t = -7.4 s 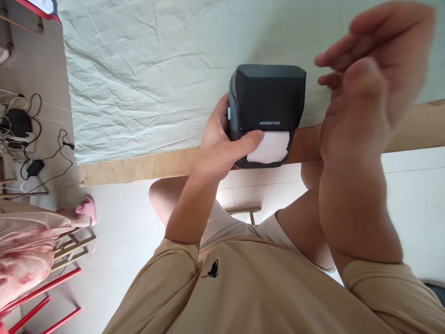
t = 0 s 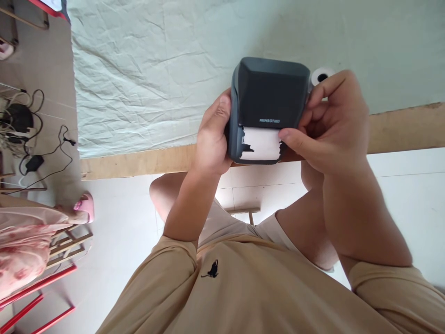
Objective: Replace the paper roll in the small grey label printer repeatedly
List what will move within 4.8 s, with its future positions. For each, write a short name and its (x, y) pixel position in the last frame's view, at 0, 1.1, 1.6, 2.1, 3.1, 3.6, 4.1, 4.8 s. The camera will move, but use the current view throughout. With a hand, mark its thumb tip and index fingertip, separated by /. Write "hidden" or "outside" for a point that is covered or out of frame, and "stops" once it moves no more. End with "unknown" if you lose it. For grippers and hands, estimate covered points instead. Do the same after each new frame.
white paper roll with narrow core: (321, 79) (321, 79) (321, 79) (317, 84) (273, 98) (267, 112) (272, 119) (270, 138)
white paper roll with wide black core: (261, 144) hidden (390, 46) (372, 56) stops
left hand: (229, 82)/(249, 107) (249, 73)/(262, 97) (246, 78)/(261, 97) (241, 65)/(260, 94) (248, 79)/(259, 97) (271, 99)/(258, 103) (266, 125)/(256, 100) (252, 86)/(263, 98)

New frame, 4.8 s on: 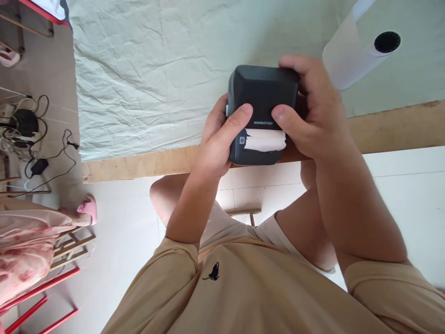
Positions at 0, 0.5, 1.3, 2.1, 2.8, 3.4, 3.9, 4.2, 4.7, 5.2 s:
small grey label printer: (262, 115) (265, 114) (269, 120) (270, 121) (261, 108) (267, 110) (259, 108) (259, 101) (258, 106) (257, 108)
white paper roll with narrow core: (265, 140) (266, 140) (273, 137) (271, 138) (263, 141) (267, 144) (258, 143) (265, 114) (266, 118) hidden
left hand: (245, 89)/(258, 100) (258, 86)/(254, 100) (255, 103)/(261, 108) (249, 87)/(266, 104) (243, 121)/(245, 91) (219, 91)/(251, 84) (225, 77)/(241, 112) (224, 89)/(243, 101) (236, 87)/(253, 93) (239, 97)/(248, 100)
right hand: (270, 112)/(269, 68) (270, 110)/(272, 73) (274, 110)/(274, 74) (280, 106)/(275, 75) (266, 111)/(267, 76) (274, 105)/(273, 72) (265, 141)/(273, 66) (309, 56)/(294, 27) (270, 110)/(269, 100) unknown

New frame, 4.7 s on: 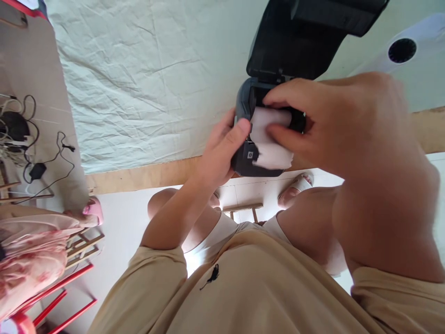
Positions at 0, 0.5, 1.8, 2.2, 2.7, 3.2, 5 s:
white paper roll with narrow core: (271, 128) hidden (321, 82) stops
white paper roll with wide black core: (389, 58) hidden (378, 64) (384, 68) (379, 71) hidden (268, 158)
left hand: (243, 104)/(260, 110) (246, 112)/(255, 115) (250, 111)/(257, 114) (251, 111)/(257, 115) (243, 115)/(255, 114) (245, 113)/(254, 114) (268, 149)/(252, 108)

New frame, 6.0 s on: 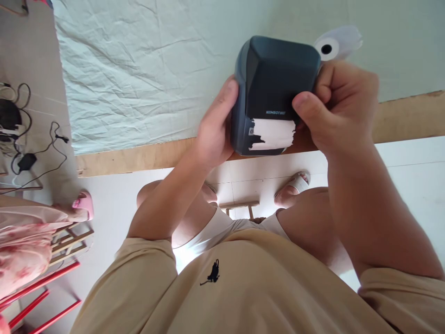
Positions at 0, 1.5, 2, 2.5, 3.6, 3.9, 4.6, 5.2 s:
small grey label printer: (273, 96) (267, 98) (267, 97) (267, 97) (267, 98) (268, 97) (265, 103) (264, 97)
white paper roll with narrow core: (327, 50) (327, 50) (327, 50) (327, 50) (328, 60) (326, 62) (282, 76) (270, 101)
white paper roll with wide black core: hidden hidden (403, 28) (414, 26) stops
left hand: (238, 63)/(269, 86) (252, 48)/(262, 87) (254, 61)/(257, 98) (264, 55)/(261, 91) (262, 56)/(261, 89) (263, 47)/(264, 85) (248, 78)/(263, 90) (248, 60)/(255, 93)

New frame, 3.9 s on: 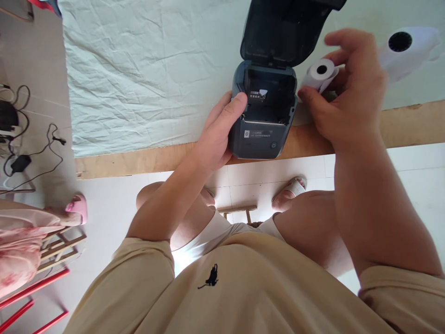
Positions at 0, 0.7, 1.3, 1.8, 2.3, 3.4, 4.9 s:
white paper roll with narrow core: (316, 77) (274, 89) (262, 111) (262, 115) (266, 117) (263, 136) (367, 59)
left hand: (259, 66)/(260, 96) (246, 90)/(259, 101) (246, 75)/(252, 103) (263, 110)/(257, 102) (264, 127)/(250, 86) (226, 79)/(259, 96) (241, 65)/(254, 100)
right hand: (299, 103)/(315, 49) (261, 101)/(281, 95) (267, 126)/(269, 134) (280, 124)/(281, 129) unknown

